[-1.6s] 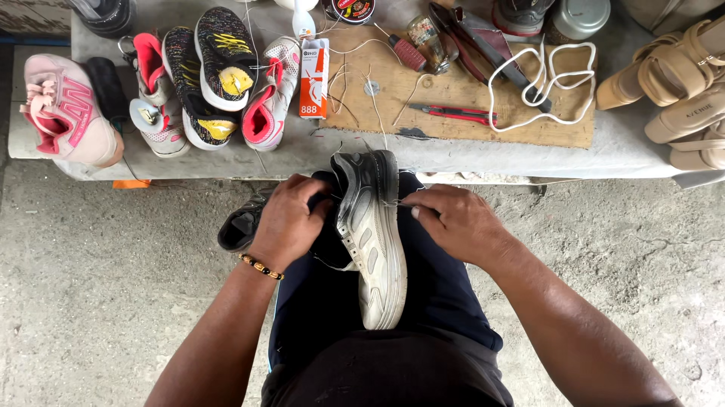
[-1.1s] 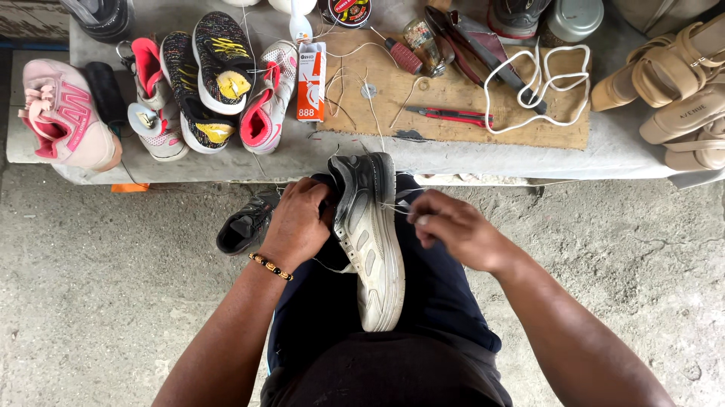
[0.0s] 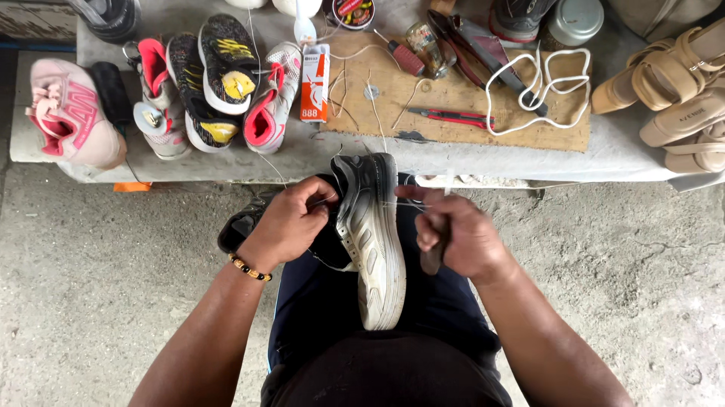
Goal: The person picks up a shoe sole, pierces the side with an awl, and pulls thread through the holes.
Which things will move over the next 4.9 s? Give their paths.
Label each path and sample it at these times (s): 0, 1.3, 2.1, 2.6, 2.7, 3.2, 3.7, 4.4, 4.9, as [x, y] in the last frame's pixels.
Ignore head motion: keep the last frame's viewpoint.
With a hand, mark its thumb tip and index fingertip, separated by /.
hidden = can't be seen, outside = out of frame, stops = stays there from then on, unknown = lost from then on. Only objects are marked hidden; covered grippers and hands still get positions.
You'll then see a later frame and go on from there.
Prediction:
stitching awl: [435, 240] [451, 229] [418, 231] [417, 229] [416, 229] [411, 226] [397, 220] [400, 216] [403, 216]
white stitching thread: [406, 203] [412, 195] [412, 202] [412, 202] [412, 202] [412, 202] [412, 202] [323, 205] [313, 206]
left hand: [326, 210]/[336, 197] [322, 161]/[320, 170] [381, 230]/[368, 220] [380, 230]/[368, 220] [380, 230]/[368, 219] [380, 229]/[369, 219] [377, 236]/[369, 224] [332, 202]/[333, 202] [260, 206]/[270, 202]
right hand: [431, 205]/[398, 191] [456, 204]/[447, 194] [418, 234]/[397, 214] [418, 232]/[397, 215] [419, 233]/[396, 215] [419, 233]/[398, 219] [413, 221]/[390, 217] [413, 219]/[395, 208] [408, 218]/[398, 213]

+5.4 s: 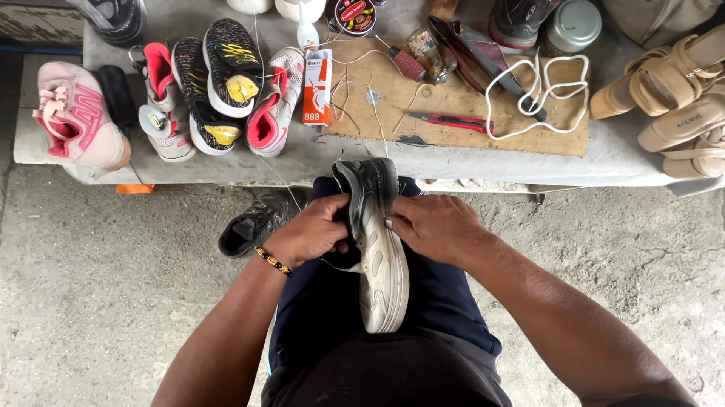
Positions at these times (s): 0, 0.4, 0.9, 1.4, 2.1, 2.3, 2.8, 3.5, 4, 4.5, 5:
stitching awl: [397, 218] [416, 214] [449, 240] [417, 218] [423, 224] [429, 226] [577, 234] [456, 246] [411, 225] stops
white stitching thread: [340, 210] [407, 208] [410, 211] [395, 213] [403, 214] [403, 212] [454, 198] [414, 217] [398, 217] stops
left hand: [359, 228]/[366, 217] [342, 228]/[355, 220] [333, 215]/[337, 204] [303, 202]/[302, 191] [331, 214]/[333, 212] [334, 215]/[334, 211] [330, 215]/[330, 213] [330, 199]/[342, 187] [312, 197]/[314, 191] [341, 216]/[327, 210] [332, 197]/[312, 189]
right hand: [391, 218]/[401, 219] [385, 220]/[428, 222] [447, 201]/[433, 232] [414, 217]/[404, 211] [421, 224]/[411, 220] [430, 226]/[413, 221] [659, 209]/[669, 139] [465, 208]/[445, 221] [379, 240]/[405, 235] [377, 240]/[405, 237] [388, 242]/[407, 235]

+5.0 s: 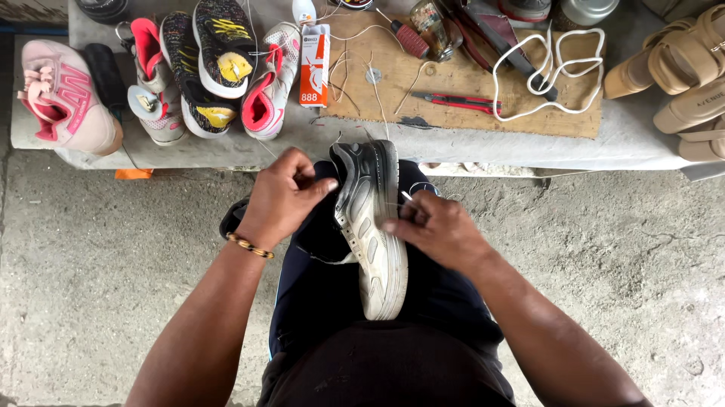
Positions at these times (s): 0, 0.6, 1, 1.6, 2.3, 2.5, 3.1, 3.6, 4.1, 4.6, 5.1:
stitching awl: [415, 208] [478, 214] [430, 226] [416, 227] [416, 227] [410, 220] [399, 213] [384, 210] [400, 206] stops
white stitching thread: [400, 203] [414, 200] [414, 200] [414, 200] [414, 200] [414, 200] [414, 200] [414, 200] [325, 178] [325, 199] [329, 203]
left hand: [329, 182]/[308, 174] [386, 227]/[371, 219] [366, 224]/[358, 218] [374, 223]/[366, 216] [375, 225]/[368, 214] [374, 225]/[370, 214] [374, 225]/[369, 222] [374, 223]/[368, 225] [323, 179]/[337, 168] [333, 203]/[332, 201] [335, 208]/[331, 208]
right hand: [387, 229]/[407, 221] [477, 204]/[460, 187] [433, 242]/[420, 214] [413, 232]/[394, 208] [415, 229]/[397, 209] [419, 229]/[398, 211] [416, 217]/[395, 211] [396, 212]/[381, 205] [412, 207]/[389, 197] [415, 213]/[392, 201] [411, 216]/[391, 202]

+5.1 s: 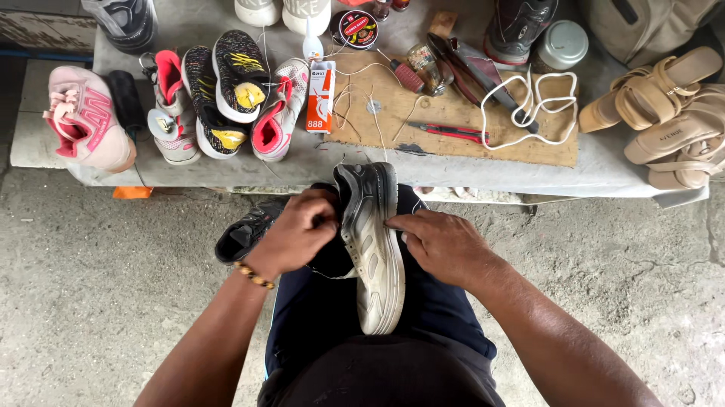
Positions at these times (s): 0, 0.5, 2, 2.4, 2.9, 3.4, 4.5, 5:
stitching awl: [401, 228] [393, 225] [433, 252] [411, 224] [419, 232] [422, 234] [417, 239] [416, 242]
white stitching thread: [338, 217] [344, 219] [398, 220] [393, 219] [392, 223] [397, 225] [393, 228] [394, 231]
left hand: [336, 227]/[333, 226] [354, 222]/[361, 219] [330, 214]/[335, 199] [292, 207]/[295, 197] [332, 218]/[336, 206] [346, 227]/[343, 225] [344, 221]/[341, 223] [346, 223]/[338, 225]
right hand: [408, 234]/[389, 222] [389, 230]/[396, 226] [420, 225]/[406, 238] [410, 224]/[401, 217] [416, 230]/[403, 225] [418, 233]/[405, 226] [412, 240]/[402, 233] [412, 243]/[401, 236]

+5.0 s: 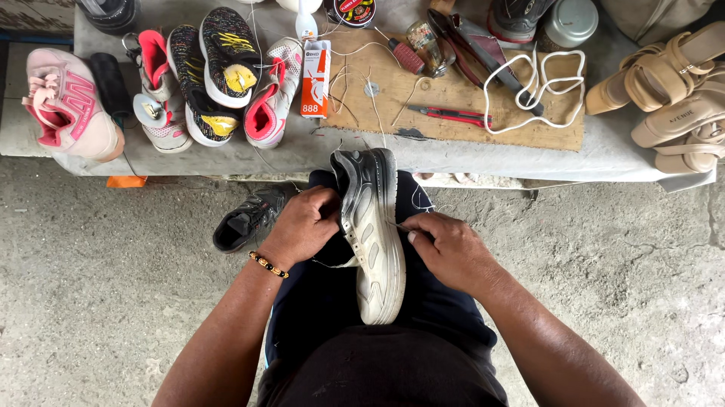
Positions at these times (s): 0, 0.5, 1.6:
stitching awl: [417, 232] [419, 228] [438, 255]
white stitching thread: [395, 222] [395, 219] [411, 214]
left hand: [345, 213]/[337, 214] [344, 215]/[335, 217] [325, 216]/[331, 206]
right hand: [413, 233]/[402, 225] [414, 229]/[406, 222] [424, 215]/[413, 223]

